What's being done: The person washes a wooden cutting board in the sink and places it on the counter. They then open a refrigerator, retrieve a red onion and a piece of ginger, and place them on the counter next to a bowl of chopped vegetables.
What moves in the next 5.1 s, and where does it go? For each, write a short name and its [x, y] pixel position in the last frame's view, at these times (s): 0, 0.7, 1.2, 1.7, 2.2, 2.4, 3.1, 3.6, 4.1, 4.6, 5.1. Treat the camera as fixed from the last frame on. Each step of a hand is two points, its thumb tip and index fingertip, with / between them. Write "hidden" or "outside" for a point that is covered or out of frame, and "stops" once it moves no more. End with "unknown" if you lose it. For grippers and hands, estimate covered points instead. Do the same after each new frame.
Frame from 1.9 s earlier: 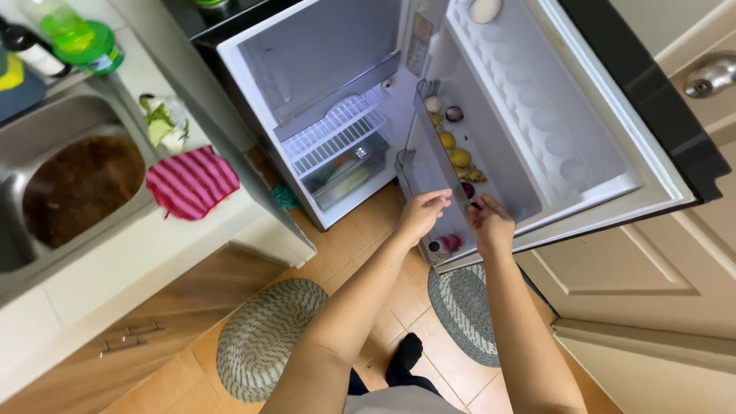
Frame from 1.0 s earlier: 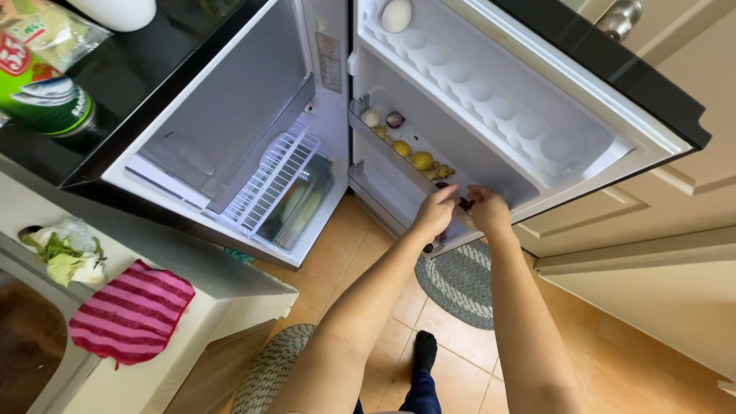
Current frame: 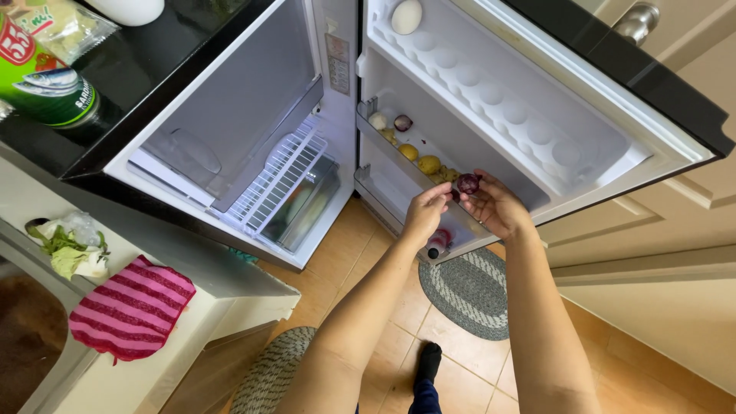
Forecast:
dark red onion: [466, 184] [414, 136] [418, 136] [462, 188] [478, 194] [486, 192] [477, 206] [446, 195] [414, 185] [416, 189] [407, 205]
red onion with pale patch: [403, 123] [403, 123] [418, 148] [432, 172] [440, 186] [454, 184] hidden hidden [432, 194] hidden hidden
small cluster of garlic cloves: hidden [467, 211] [467, 211] hidden hidden hidden hidden hidden [444, 197] [438, 189] [428, 203]
left hand: [443, 194]/[450, 182] [395, 130]/[396, 124] [391, 130]/[391, 127] [434, 179]/[439, 164] [450, 186]/[443, 176] [455, 192]/[459, 171] [474, 199]/[475, 195] [452, 199]/[451, 187] [414, 187]/[410, 174] [422, 190]/[417, 177] [426, 198]/[424, 194]
right hand: [483, 181]/[474, 171] [413, 142]/[421, 130] [417, 141]/[425, 131] [462, 198]/[467, 183] [476, 201]/[484, 182] [487, 198]/[492, 179] [477, 214]/[486, 199] [467, 222]/[456, 215] [446, 198]/[445, 188] [445, 192]/[445, 178] [428, 200]/[425, 194]

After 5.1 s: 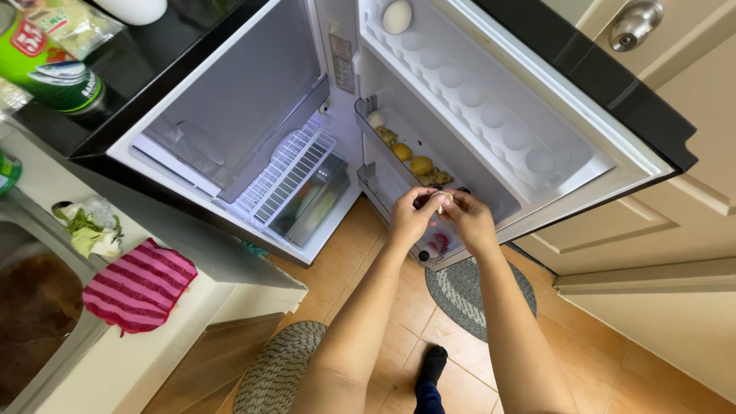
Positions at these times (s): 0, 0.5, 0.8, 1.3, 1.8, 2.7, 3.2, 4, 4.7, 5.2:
small cluster of garlic cloves: [443, 201] [436, 203] [431, 202] [427, 203] [426, 204] [424, 209] [435, 208] [497, 206] [461, 203] [463, 192]
left hand: [441, 196]/[439, 192] [436, 198]/[435, 191] [426, 199]/[428, 197] [416, 198]/[421, 200] [425, 209]/[422, 201] [418, 213]/[417, 206] [432, 222]/[430, 211] [482, 187]/[481, 184] [450, 205]/[443, 201] [464, 196]/[462, 188]
right hand: [444, 199]/[440, 193] [440, 199]/[433, 193] [439, 198]/[429, 193] [437, 203]/[423, 195] [433, 205]/[422, 192] [427, 213]/[419, 200] [438, 213]/[431, 199] [499, 204]/[495, 194] [465, 200]/[460, 189] [467, 197]/[462, 182]

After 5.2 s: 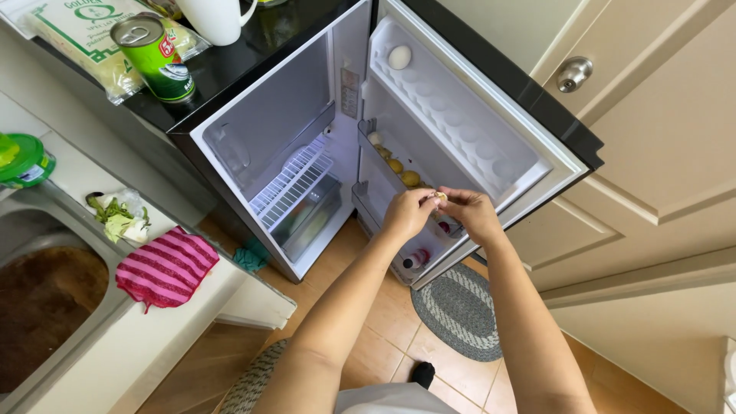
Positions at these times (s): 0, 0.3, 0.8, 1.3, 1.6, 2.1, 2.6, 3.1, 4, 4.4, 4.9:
dark red onion: hidden hidden hidden hidden [417, 228] [405, 219] [394, 210] [389, 217] [407, 239] [442, 238] [462, 252]
shiny purple-red onion: hidden hidden hidden hidden hidden hidden hidden hidden [432, 215] [432, 215] [453, 219]
small cluster of garlic cloves: [439, 198] [440, 200] [432, 202] [426, 206] [427, 201] [419, 203] [413, 205] [421, 204] [425, 254] [448, 252] [460, 266]
left hand: [439, 199]/[438, 194] [441, 198]/[435, 193] [431, 198]/[426, 209] [423, 207]/[426, 222] [418, 203]/[427, 212] [425, 216]/[420, 197] [399, 190]/[411, 195] [392, 198]/[408, 192] [409, 244]/[411, 222] [434, 230]/[437, 232] [453, 226]/[456, 215]
right hand: [442, 202]/[439, 191] [442, 201]/[438, 190] [431, 207]/[429, 195] [420, 215]/[418, 204] [423, 210]/[423, 197] [429, 198]/[414, 199] [413, 194]/[400, 192] [412, 197]/[410, 190] [431, 230]/[415, 236] [453, 231]/[438, 236] [476, 252]/[460, 237]

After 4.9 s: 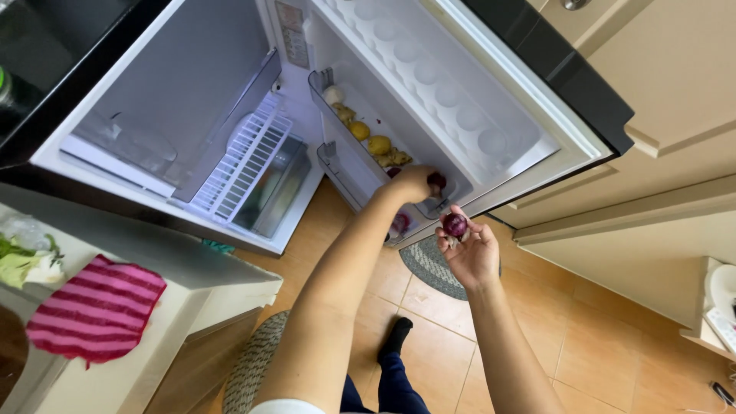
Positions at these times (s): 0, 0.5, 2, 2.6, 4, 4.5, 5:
dark red onion: [454, 225] [424, 197] [426, 172] [416, 176] stops
shiny purple-red onion: [436, 181] [420, 170] [390, 173] [350, 179] [419, 226] [387, 168] [378, 158]
small cluster of garlic cloves: [453, 240] [427, 214] hidden [365, 195] hidden hidden hidden
white garlic bulb: [332, 95] [332, 95] [332, 95] [332, 95] [332, 95] [332, 95] [347, 107]
left hand: [438, 190]/[439, 175] [422, 181]/[423, 160] [392, 177]/[394, 160] [349, 189]/[343, 171] [395, 168]/[398, 157] [357, 123]/[359, 113] [341, 93]/[349, 82]
right hand: [470, 223]/[449, 207] [439, 193]/[427, 192] [425, 176]/[426, 170] [400, 166]/[358, 173] [430, 217]/[417, 208] [396, 155]/[382, 152] [381, 146]/[370, 140]

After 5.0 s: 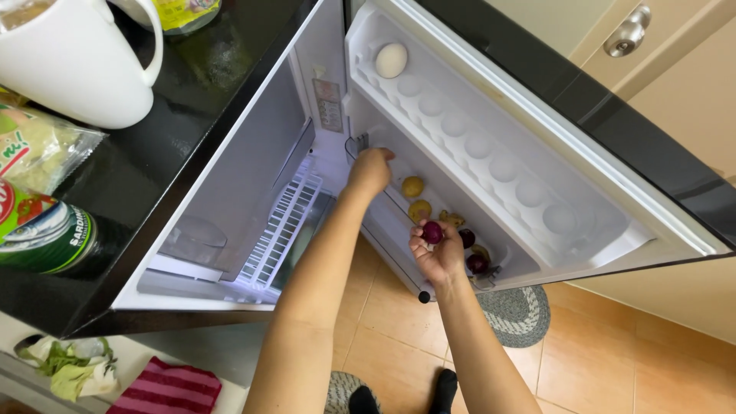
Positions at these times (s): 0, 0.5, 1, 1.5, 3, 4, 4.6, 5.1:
shiny purple-red onion: [432, 232] [431, 232] [453, 249] [463, 279] [456, 279] [451, 283] [454, 287] [444, 279]
white garlic bulb: [389, 177] [411, 192] [438, 211] [445, 241] hidden [438, 248] [427, 250] [424, 244]
left hand: [386, 165]/[392, 153] [383, 160]/[381, 158] [426, 213]/[426, 210] [444, 252]/[442, 233] [442, 251]/[432, 260] [442, 260]/[430, 261] [436, 260]/[433, 265] [433, 259]/[432, 262]
right hand: [436, 221]/[422, 214] [436, 220]/[421, 212] [457, 223]/[445, 222] [461, 258]/[449, 247] [443, 258]/[437, 268] [435, 270]/[434, 271] [438, 272]/[428, 273] [434, 257]/[429, 267]

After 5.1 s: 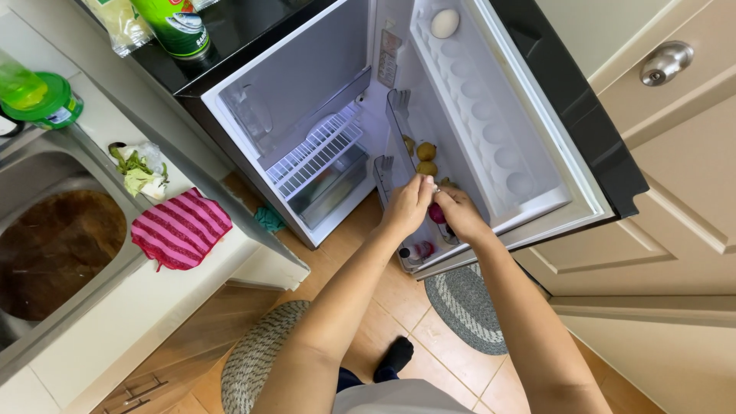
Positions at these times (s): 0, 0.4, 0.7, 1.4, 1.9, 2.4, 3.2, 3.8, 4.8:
shiny purple-red onion: [437, 213] [440, 210] [452, 208] [469, 221] [477, 216] [473, 215] [465, 211] [471, 214] [452, 235]
white garlic bulb: [431, 185] [424, 181] [429, 183] [462, 197] [471, 182] hidden hidden hidden [449, 194]
left hand: [432, 177]/[431, 187] [415, 166]/[428, 182] [436, 181]/[436, 177] [474, 205]/[475, 196] [474, 177]/[472, 173] [474, 183]/[477, 179] [470, 188]/[471, 186] [464, 174]/[465, 182] [456, 241]/[457, 225]
right hand: [435, 191]/[428, 201] [441, 188]/[429, 191] [449, 188]/[440, 190] [480, 202]/[470, 199] [491, 199]/[485, 196] [487, 194]/[486, 193] [481, 190]/[472, 187] [491, 199]/[480, 195] [468, 226]/[458, 226]

